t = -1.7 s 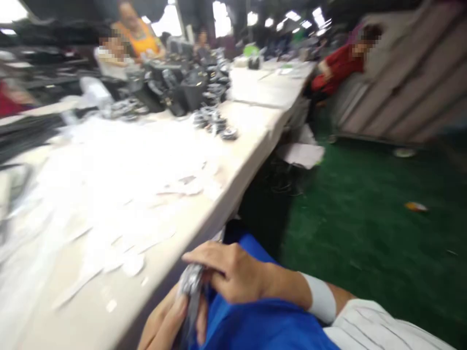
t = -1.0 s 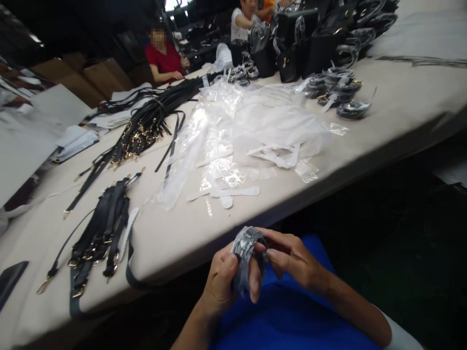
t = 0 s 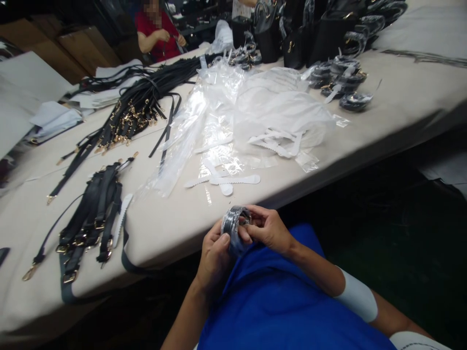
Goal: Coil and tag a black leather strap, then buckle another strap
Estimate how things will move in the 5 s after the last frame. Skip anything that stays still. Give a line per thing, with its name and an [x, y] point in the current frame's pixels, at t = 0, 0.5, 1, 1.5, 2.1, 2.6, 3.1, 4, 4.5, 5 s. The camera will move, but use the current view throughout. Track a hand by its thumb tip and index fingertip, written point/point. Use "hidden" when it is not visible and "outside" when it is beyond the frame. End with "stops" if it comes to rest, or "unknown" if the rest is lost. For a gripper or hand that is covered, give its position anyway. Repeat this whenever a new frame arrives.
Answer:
coiled black strap in plastic wrap: [236, 228] [242, 227] [241, 248] [235, 263] [215, 244] [204, 221] [217, 207] [227, 203] [230, 203] [235, 205]
white serrated paper tag: [240, 180] [240, 180] [240, 180] [240, 180] [231, 176] [259, 189] [264, 199] [258, 203] [260, 203] [259, 211]
left hand: [229, 232]/[240, 219] [242, 227]/[247, 237] [238, 241]/[244, 265] [237, 269]/[236, 285] [217, 268]/[218, 258] [211, 241]/[214, 234] [217, 219]/[225, 221] [236, 221]/[237, 213] [237, 220]/[237, 211] [240, 219]/[243, 211]
right hand: [240, 226]/[236, 210] [251, 226]/[241, 206] [248, 248]/[235, 231] [247, 273]/[230, 253] [240, 185]/[240, 181] [249, 193]/[255, 190] [261, 195]/[263, 198] [247, 203]/[250, 200] [243, 204]/[250, 203] [237, 210]/[243, 210]

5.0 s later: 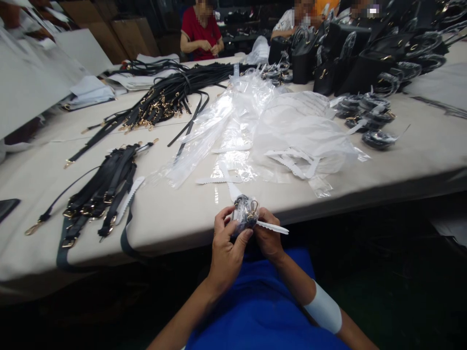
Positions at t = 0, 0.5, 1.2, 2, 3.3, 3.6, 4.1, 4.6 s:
coiled black strap in plastic wrap: [244, 213] [252, 216] [237, 209] [235, 205] [233, 201] stops
white serrated paper tag: [267, 226] [244, 217] [255, 219] [251, 212] [238, 203] [239, 204] [238, 208] [232, 203]
left hand: [248, 229]/[252, 222] [253, 235]/[256, 224] [239, 223]/[242, 217] [240, 221]/[243, 216] [237, 219]/[240, 214] [233, 214]/[232, 205] [234, 204]/[237, 204] [231, 198]/[231, 203]
right hand: [246, 219]/[251, 220] [256, 218]/[251, 216] [247, 221]/[246, 216] [247, 220]/[262, 201] [245, 209]/[242, 211] [249, 206]/[246, 205] [243, 210]/[242, 211] [236, 207]/[237, 208]

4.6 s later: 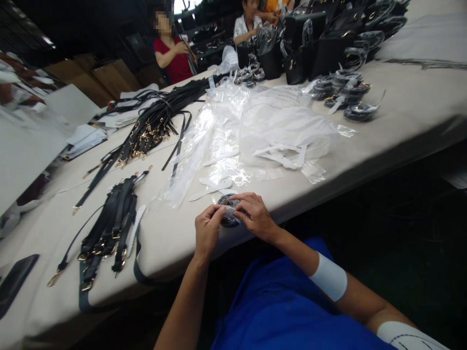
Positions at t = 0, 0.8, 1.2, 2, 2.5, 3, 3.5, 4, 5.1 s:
white serrated paper tag: [229, 211] [228, 211] [228, 212] [229, 210] [230, 212] [228, 214] [230, 217] [230, 220] [233, 232]
left hand: [226, 206]/[228, 211] [225, 208]/[229, 208] [226, 206]/[229, 207] [225, 213]/[231, 210] [226, 216]/[230, 213] [226, 212]/[226, 210] [224, 213]/[225, 215] [225, 215]/[228, 217] [227, 220]/[228, 225]
right hand: [233, 213]/[235, 215] [230, 213]/[231, 211] [228, 214]/[231, 213] [230, 211]/[234, 215] [232, 211]/[234, 217] [230, 212]/[233, 217] [231, 212]/[230, 215] [233, 214]/[230, 216] [234, 224]/[227, 223]

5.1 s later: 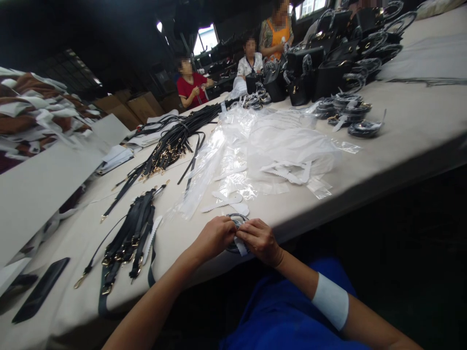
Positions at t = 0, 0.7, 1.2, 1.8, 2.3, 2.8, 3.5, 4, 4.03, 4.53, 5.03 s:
coiled black strap in plastic wrap: [236, 230] [233, 223] [233, 223] [231, 224] [232, 223] [232, 223] [232, 225] [232, 225] [232, 225] [231, 223] [229, 222]
white serrated paper tag: [240, 244] [235, 235] [235, 236] [233, 234] [233, 234] [233, 238] [234, 238] [234, 240] [234, 240] [232, 238] [228, 226]
left hand: [234, 232]/[236, 237] [231, 228]/[230, 231] [230, 224]/[230, 226] [227, 225]/[229, 226] [228, 225]/[230, 225] [231, 227]/[233, 230] [232, 224]/[231, 231] [231, 224]/[229, 230] [231, 224]/[229, 230] [229, 222]/[230, 227] [225, 213]/[223, 220]
right hand: [241, 236]/[235, 235] [236, 229]/[231, 231] [233, 228]/[231, 229] [234, 226]/[234, 227] [237, 227]/[236, 234] [237, 233]/[231, 233] [233, 232]/[231, 233] [234, 234]/[233, 242] [233, 234]/[232, 241] [230, 231]/[226, 234] [237, 236]/[229, 238]

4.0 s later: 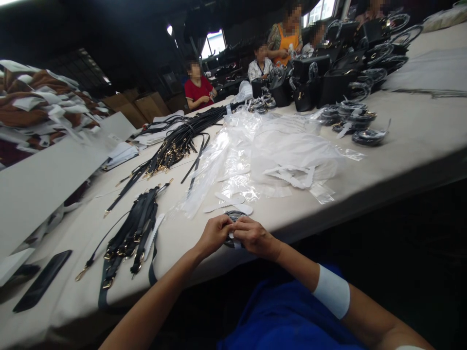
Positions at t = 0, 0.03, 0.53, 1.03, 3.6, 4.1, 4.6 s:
white serrated paper tag: [236, 240] [236, 240] [232, 237] [228, 226] hidden hidden hidden
short black strap with buckle: hidden hidden hidden hidden hidden [135, 219] [149, 211]
left hand: [233, 225]/[231, 231] [233, 224]/[231, 231] [232, 223]/[232, 227] [228, 213]/[226, 221] [186, 228]/[190, 223] [147, 203]/[141, 204] [155, 194]/[155, 192]
right hand: [236, 234]/[234, 242] [235, 235]/[234, 241] [232, 232]/[228, 234] [239, 237]/[230, 239] [298, 229]/[290, 217] unknown

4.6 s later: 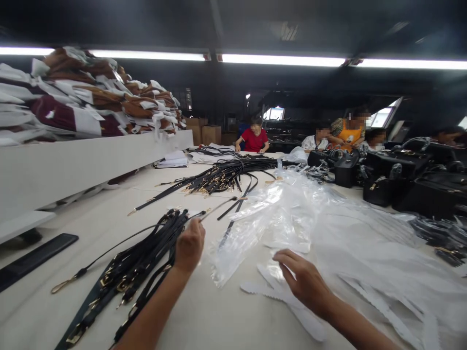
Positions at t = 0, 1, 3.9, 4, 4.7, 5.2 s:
short black strap with buckle: [182, 245] [225, 258] hidden outside outside outside
long black strap with gold clasp: hidden [210, 190] outside outside outside outside
left hand: [199, 227]/[198, 223] [219, 257]/[225, 260] unknown
right hand: [284, 265]/[273, 261] [205, 194]/[208, 194] outside outside outside outside

